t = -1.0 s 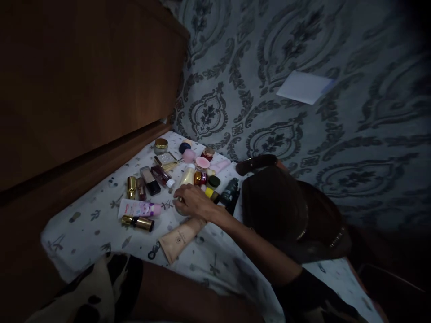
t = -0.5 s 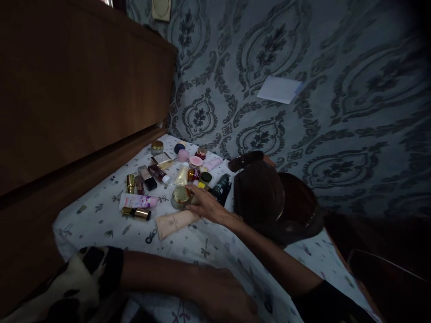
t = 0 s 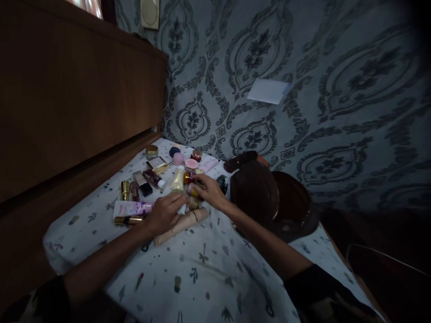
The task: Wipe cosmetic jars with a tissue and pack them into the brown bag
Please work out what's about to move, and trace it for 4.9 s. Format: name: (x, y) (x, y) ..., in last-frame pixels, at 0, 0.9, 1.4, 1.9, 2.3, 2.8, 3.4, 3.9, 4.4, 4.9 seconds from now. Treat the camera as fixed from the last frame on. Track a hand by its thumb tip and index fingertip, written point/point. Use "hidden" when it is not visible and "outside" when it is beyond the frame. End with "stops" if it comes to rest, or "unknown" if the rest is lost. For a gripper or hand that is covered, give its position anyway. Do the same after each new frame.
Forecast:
red cosmetic jar with metallic lid: (196, 155) (196, 155) (196, 155) (199, 154) (202, 152) (226, 219) (237, 257) (236, 255) (239, 266) (248, 258)
white tissue: hidden hidden hidden hidden hidden hidden hidden (209, 239) (235, 239) (233, 242)
left hand: (178, 210)/(190, 206) (184, 221)/(191, 217) (189, 222)/(193, 220) (191, 224)/(193, 221) (186, 223)/(194, 222) (179, 209)/(188, 203) (187, 239)/(198, 226) (224, 240)/(219, 223) (245, 235)/(238, 238) (246, 250)/(247, 242)
right hand: (193, 186)/(190, 177) (175, 161)/(173, 155) (178, 155)/(178, 154) unknown

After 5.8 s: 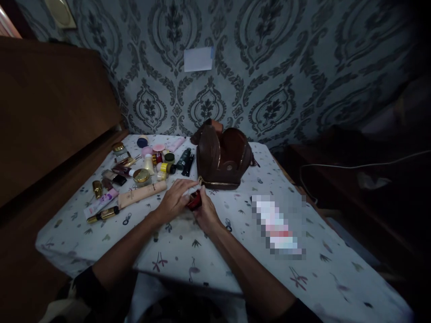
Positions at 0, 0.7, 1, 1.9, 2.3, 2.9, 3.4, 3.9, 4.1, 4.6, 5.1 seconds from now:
red cosmetic jar with metallic lid: (195, 201) (191, 196) (186, 195) (200, 194) (188, 196) (196, 189) (197, 188) (199, 199) (200, 200) (191, 203) (200, 204)
white tissue: (191, 191) (185, 188) (175, 206) (186, 198) (173, 194) (190, 192) (190, 194) (187, 195) (186, 198) (181, 190) (189, 199)
left hand: (190, 196)/(201, 184) (183, 184)/(191, 188) (174, 174)/(185, 189) (192, 191)/(196, 178) (180, 177)/(186, 192) (192, 190)/(187, 173) (193, 192)/(193, 176) (190, 191)/(199, 183) (192, 199)/(200, 184) (185, 185)/(193, 183) (193, 201)/(200, 190)
right hand: (203, 184)/(192, 190) (189, 195)/(189, 190) (182, 202)/(188, 188) (195, 190)/(194, 186) (184, 200)/(187, 186) (199, 188)/(196, 186) (202, 183)/(195, 182) (200, 188)/(197, 189) (200, 187)/(195, 187) (197, 188)/(193, 189) (203, 184)/(192, 190)

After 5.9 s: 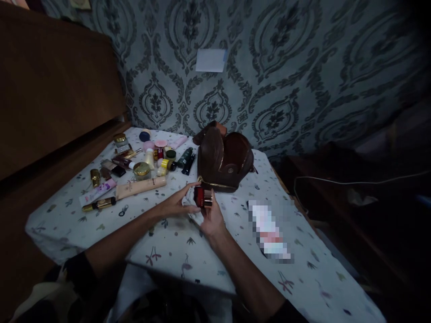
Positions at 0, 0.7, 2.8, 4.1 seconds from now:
red cosmetic jar with metallic lid: (203, 196) (188, 195) hidden hidden
white tissue: (183, 195) (177, 195) (198, 203) (189, 186)
left hand: (198, 207)/(202, 184) (185, 178)/(182, 190) (202, 198)/(204, 200) (194, 185)/(196, 184)
right hand: (207, 187)/(196, 190) (192, 190)/(191, 192) unknown

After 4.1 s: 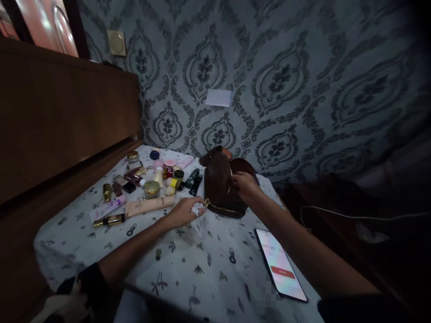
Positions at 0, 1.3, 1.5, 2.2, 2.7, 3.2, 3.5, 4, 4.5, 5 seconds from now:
frosted jar with gold lid: (133, 157) (141, 143) (172, 173) (197, 216) (197, 206) (187, 212) (188, 218) stops
white tissue: (198, 209) (135, 143) (161, 173) (186, 221) (197, 233) (178, 223) (181, 231) (178, 227) (175, 224) (175, 221)
left hand: (203, 208)/(205, 208) (145, 143)/(142, 138) (168, 172)/(175, 160) (203, 196)/(198, 204) (198, 205)/(196, 194) (179, 193)/(183, 200) (187, 201)/(191, 206) (186, 197)/(190, 204) (183, 196)/(189, 204) (178, 194)/(181, 203)
right hand: (228, 172)/(233, 169) (189, 208)/(182, 212) (200, 204)/(183, 204) (194, 219)/(195, 204) (208, 209)/(196, 203) (198, 209)/(193, 211) (199, 208)/(190, 211) (197, 210)/(189, 204) (194, 208)/(188, 209) (181, 222)/(185, 212)

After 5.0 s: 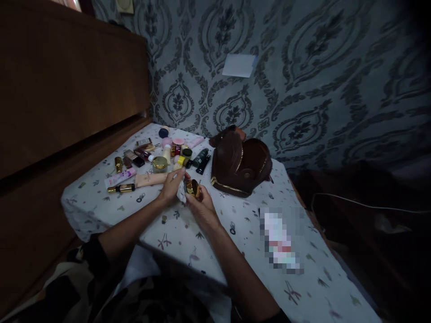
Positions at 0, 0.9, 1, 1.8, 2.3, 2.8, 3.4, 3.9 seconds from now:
frosted jar with gold lid: (193, 188) (198, 185) (197, 186) (203, 188) (199, 189) (204, 184) (209, 187) (205, 180)
white tissue: (181, 192) (185, 191) (183, 191) (184, 196) (184, 199) (192, 195) (198, 202) (207, 187)
left hand: (186, 167)/(188, 177) (190, 170)/(197, 179) (190, 170)/(197, 182) unknown
right hand: (187, 192)/(192, 185) (192, 192)/(203, 175) (192, 193)/(200, 173) (194, 192)/(204, 179) (192, 196)/(201, 181) (211, 185)/(210, 182) (207, 186)/(208, 179) (211, 184)/(210, 181)

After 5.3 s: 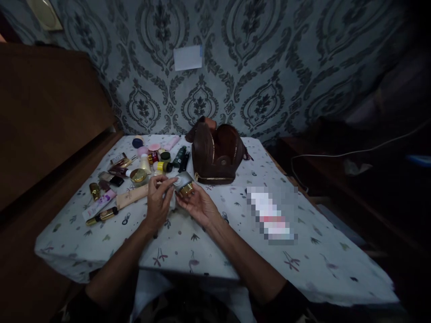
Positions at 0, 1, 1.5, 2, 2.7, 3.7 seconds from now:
white tissue: (172, 199) (172, 205) (175, 202) (183, 194) (180, 205) (174, 204)
left hand: (172, 185)/(176, 179) (169, 182)/(173, 176) (175, 187)/(180, 181) (181, 194)/(188, 189) (181, 193)/(188, 189) (172, 185)/(176, 180)
right hand: (190, 183)/(187, 183) (188, 184)/(187, 180) (187, 182)/(186, 182) (196, 176)/(189, 178) (197, 176)/(189, 179) (192, 178)/(184, 181)

